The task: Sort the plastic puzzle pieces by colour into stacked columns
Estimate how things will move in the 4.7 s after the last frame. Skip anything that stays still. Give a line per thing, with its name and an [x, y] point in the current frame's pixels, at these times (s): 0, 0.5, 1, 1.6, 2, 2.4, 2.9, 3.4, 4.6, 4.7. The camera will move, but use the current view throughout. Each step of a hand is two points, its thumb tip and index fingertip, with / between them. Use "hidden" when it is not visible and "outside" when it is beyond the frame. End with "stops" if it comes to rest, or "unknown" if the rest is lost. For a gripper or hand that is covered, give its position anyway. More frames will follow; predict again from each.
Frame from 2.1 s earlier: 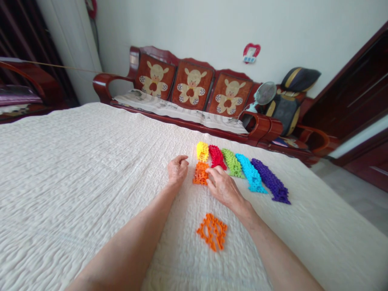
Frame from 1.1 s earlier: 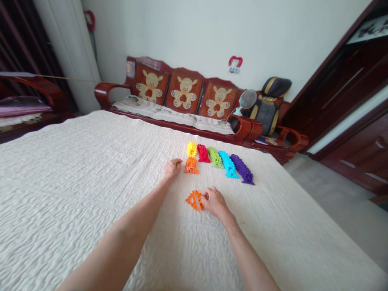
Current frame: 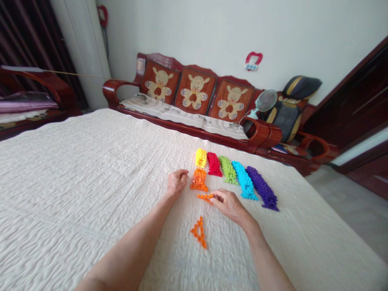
orange triangular puzzle piece: [206, 196] [198, 187] [198, 189] hidden hidden hidden hidden hidden hidden hidden
orange triangular puzzle piece: [199, 232] [199, 232] [199, 232] [194, 227] [191, 228] [195, 207] [197, 187] [198, 189] hidden hidden
left hand: [183, 176]/[188, 173] [183, 176]/[189, 173] [183, 176]/[189, 173] [183, 176]/[189, 173] [183, 175]/[188, 173] [183, 175]/[188, 173] [183, 175]/[188, 173] [183, 176]/[188, 173] [178, 205]/[184, 202] [178, 209]/[183, 206]
right hand: [212, 199]/[209, 201] [206, 189]/[201, 187] [210, 189]/[206, 190] [197, 231]/[197, 224] [193, 236]/[189, 228] [201, 210]/[196, 208] [205, 191]/[200, 185] [204, 192]/[201, 188] [221, 214]/[214, 208] [221, 216]/[213, 209]

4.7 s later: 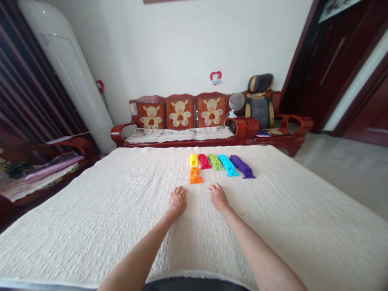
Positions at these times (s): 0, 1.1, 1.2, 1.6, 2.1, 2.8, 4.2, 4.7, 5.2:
left hand: [184, 195]/[187, 193] [182, 196]/[187, 196] [183, 196]/[187, 196] [182, 196]/[187, 195] [182, 197]/[187, 195] [183, 196]/[187, 194] [182, 196]/[186, 193] [189, 189]/[187, 180] [197, 171]/[194, 166]
right hand: [214, 192]/[208, 189] [214, 192]/[209, 192] [214, 193]/[209, 192] [214, 194]/[210, 192] [215, 195]/[211, 194] [217, 199]/[212, 197] [211, 187]/[208, 186] [209, 178]/[206, 177] [197, 183]/[197, 172]

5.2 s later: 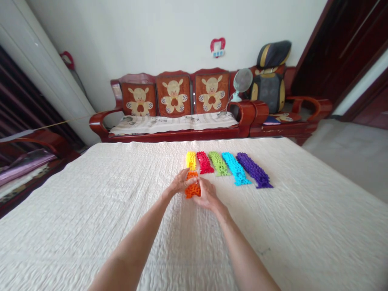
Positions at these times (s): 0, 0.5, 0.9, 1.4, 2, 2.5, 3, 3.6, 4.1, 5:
stack of orange puzzle pieces: [193, 186] [192, 186] [190, 187] [132, 197] [79, 200] [73, 208] stops
stack of yellow puzzle pieces: [191, 160] [191, 160] [191, 160] [191, 160] [191, 160] [191, 160] [191, 160] [191, 161] [187, 163] [100, 184]
left hand: [195, 179]/[191, 170] [194, 181]/[192, 175] [192, 196]/[188, 176] [130, 198]/[125, 190] [73, 192]/[61, 195] [129, 174]/[127, 170] [187, 150]/[187, 148] [192, 154]/[192, 153] [188, 159]/[187, 156] [91, 182]/[87, 178]
right hand: [195, 196]/[195, 180] [195, 195]/[200, 175] [188, 196]/[194, 176] [122, 212]/[130, 191] [109, 215]/[101, 204] [180, 176]/[178, 167] [189, 177]/[187, 170] [190, 176]/[189, 166] [188, 174]/[189, 164] [105, 192]/[102, 181]

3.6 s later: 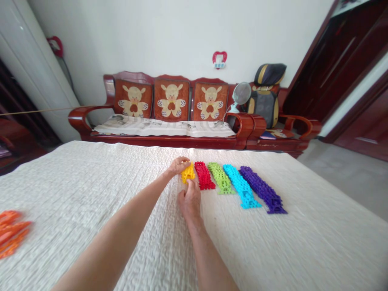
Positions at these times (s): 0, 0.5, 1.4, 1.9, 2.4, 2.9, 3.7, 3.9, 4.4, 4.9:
stack of yellow puzzle pieces: [188, 172] [183, 174] [59, 198] [45, 210] [35, 211] stops
stack of red puzzle pieces: [204, 175] [204, 175] [204, 175] [204, 175] [204, 175] [204, 175] [205, 177] [206, 178] [193, 186] [103, 213]
left hand: [190, 163]/[190, 162] [185, 170]/[183, 165] [43, 195]/[39, 188] [26, 197]/[33, 187] [138, 187]/[144, 181] unknown
right hand: [186, 191]/[186, 179] [184, 189]/[186, 177] [62, 211]/[62, 194] [79, 214]/[70, 206] [205, 192]/[201, 184] [208, 194]/[205, 184] [208, 193]/[208, 181] [208, 193]/[209, 181] [201, 193]/[198, 184] [136, 211]/[133, 201]

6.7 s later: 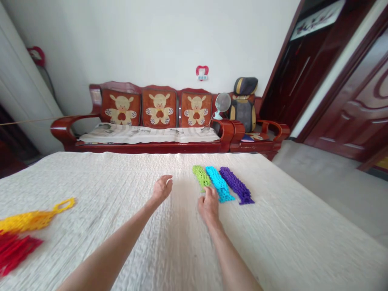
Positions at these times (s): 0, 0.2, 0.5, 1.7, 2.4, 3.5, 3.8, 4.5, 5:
stack of green puzzle pieces: [202, 177] [202, 177] [204, 179] [199, 184] [111, 198] [68, 198] [56, 198] stops
right hand: [205, 197]/[202, 188] [205, 198]/[202, 189] [205, 198]/[203, 188] [202, 196]/[205, 183] [108, 215]/[114, 197] [94, 224]/[83, 214] [160, 225]/[153, 213] [224, 205]/[225, 191] [225, 206]/[225, 192]

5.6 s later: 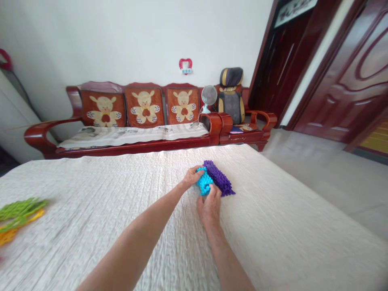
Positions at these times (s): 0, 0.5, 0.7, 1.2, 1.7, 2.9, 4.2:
stack of light blue puzzle pieces: [204, 181] [187, 188] [166, 197] [6, 223] outside outside hidden
left hand: [203, 171]/[204, 168] [182, 180]/[183, 175] [162, 188]/[164, 182] [12, 214]/[24, 204] outside [151, 197]/[155, 195] [210, 163]/[211, 160]
right hand: [203, 196]/[208, 183] [184, 199]/[191, 186] [164, 211]/[170, 195] [17, 239]/[26, 215] outside [214, 195]/[224, 182] [220, 193]/[228, 180]

